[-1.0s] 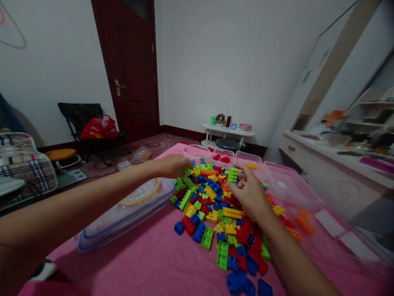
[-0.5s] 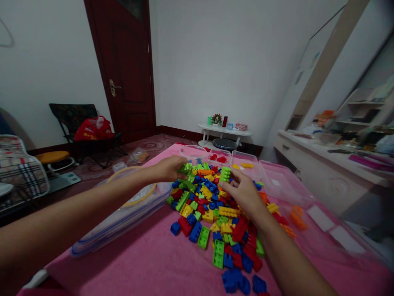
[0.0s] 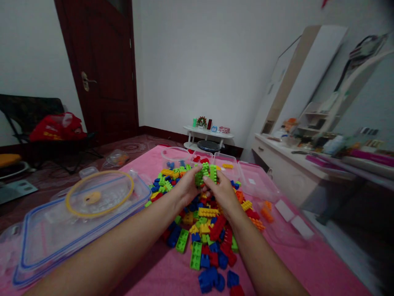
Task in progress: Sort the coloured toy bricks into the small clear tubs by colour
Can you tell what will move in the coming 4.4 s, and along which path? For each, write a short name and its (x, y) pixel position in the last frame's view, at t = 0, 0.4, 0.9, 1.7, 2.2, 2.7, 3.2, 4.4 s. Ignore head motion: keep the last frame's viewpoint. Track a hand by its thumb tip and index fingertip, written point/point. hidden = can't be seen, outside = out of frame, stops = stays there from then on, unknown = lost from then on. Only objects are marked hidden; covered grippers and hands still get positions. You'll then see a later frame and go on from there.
bunch of green bricks: (209, 173) (207, 175) (200, 178) (210, 174) (232, 175) (246, 176) stops
left hand: (204, 168)/(209, 172) (212, 175)/(208, 171) (192, 163)/(197, 168) (204, 179)/(209, 184) (201, 174)/(205, 167) (195, 171)/(200, 167) (171, 172)/(177, 167) (209, 185)/(210, 176)
right hand: (203, 177)/(205, 174) (204, 184)/(206, 178) (197, 187)/(198, 179) (211, 174)/(213, 173) unknown

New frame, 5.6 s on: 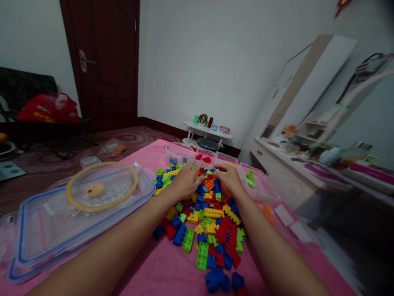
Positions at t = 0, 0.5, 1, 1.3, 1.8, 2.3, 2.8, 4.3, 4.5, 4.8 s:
small red brick: hidden hidden (204, 171) (205, 179) (203, 157) hidden hidden hidden hidden hidden
left hand: (202, 178)/(203, 163) (198, 170)/(197, 173) (202, 176)/(205, 174) (205, 187)/(204, 181) (210, 157)/(208, 156) (216, 154)/(214, 152) (215, 193)/(219, 189) (215, 166)/(219, 174) (212, 163)/(217, 173) (210, 163)/(216, 170)
right hand: (216, 172)/(213, 167) (220, 190)/(212, 189) (222, 184)/(217, 182) (224, 179)/(219, 177) (236, 173)/(232, 172) (238, 174)/(233, 173) (238, 214)/(235, 201) (219, 172)/(221, 172) (219, 171)/(220, 168) (220, 174)/(218, 165)

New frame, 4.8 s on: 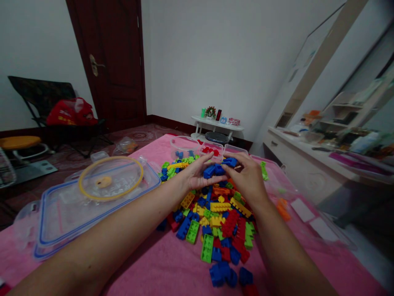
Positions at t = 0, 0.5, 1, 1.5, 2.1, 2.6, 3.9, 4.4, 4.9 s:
bunch of blue bricks: (218, 169) (197, 143) (186, 129) hidden hidden (184, 152) stops
long green brick: hidden hidden hidden hidden hidden hidden (219, 165) (224, 174) hidden
right hand: (226, 164)/(223, 155) (221, 160)/(217, 151) (240, 153)/(236, 153) (237, 163)/(233, 161) (235, 198)/(235, 194) (236, 190)/(237, 192) (266, 148)/(265, 152) (223, 179)/(220, 170) unknown

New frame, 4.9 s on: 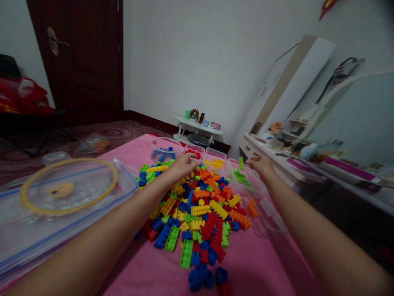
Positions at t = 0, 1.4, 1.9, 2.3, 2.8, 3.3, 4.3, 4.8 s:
long orange brick: hidden (207, 173) (203, 165) (233, 167) hidden hidden hidden hidden
bunch of orange bricks: hidden hidden hidden hidden hidden hidden (263, 176) (237, 170)
left hand: (202, 161)/(199, 158) (209, 178)/(210, 174) (203, 166)/(200, 171) (215, 177)/(211, 175) (204, 178)/(207, 175) (197, 177)/(200, 173) (204, 171)/(206, 166) (215, 171)/(212, 168)

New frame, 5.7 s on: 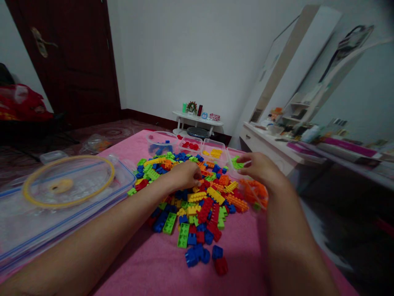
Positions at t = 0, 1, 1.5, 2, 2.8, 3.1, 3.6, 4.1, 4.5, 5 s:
handful of orange bricks: hidden (206, 175) (259, 167) (271, 176) hidden hidden hidden hidden hidden hidden
pile of mixed toy bricks: (191, 197) (191, 197) (191, 197) (191, 197) (186, 185) (184, 180) (182, 194) (180, 199) stops
left hand: (200, 184)/(200, 183) (209, 164)/(205, 155) (205, 159)/(205, 154) (204, 161)/(206, 157) (234, 252)/(236, 233) (212, 211)/(216, 202) (180, 160)/(181, 157) (178, 173)/(178, 169) (180, 175)/(186, 167) (184, 158)/(188, 158)
right hand: (241, 173)/(237, 164) (202, 166)/(200, 169) (259, 160)/(262, 163) (261, 164)/(269, 165) (235, 182)/(229, 174) (225, 178)/(223, 174) (196, 176)/(193, 173) (185, 184)/(184, 178) (198, 177)/(190, 169) (196, 170)/(193, 164)

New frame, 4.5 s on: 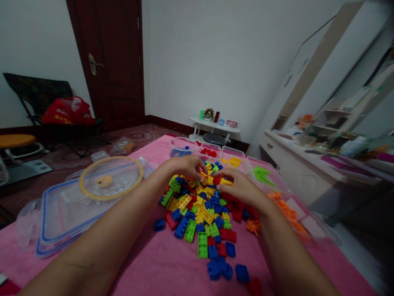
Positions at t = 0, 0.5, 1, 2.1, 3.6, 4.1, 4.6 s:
red brick: hidden (218, 174) (221, 167) (246, 163) (212, 143) hidden hidden
pile of mixed toy bricks: (202, 207) (202, 207) (202, 207) (201, 198) (210, 203) stops
left hand: (202, 182)/(207, 175) (206, 166)/(209, 165) (223, 163)/(219, 171) (231, 200)/(231, 197) (214, 143)/(214, 144) (225, 149)/(225, 149) unknown
right hand: (220, 186)/(212, 177) (219, 178)/(215, 172) (217, 173)/(220, 175) (240, 166)/(242, 165) (252, 157)/(251, 149) (246, 162)/(241, 159) (224, 185)/(217, 175)

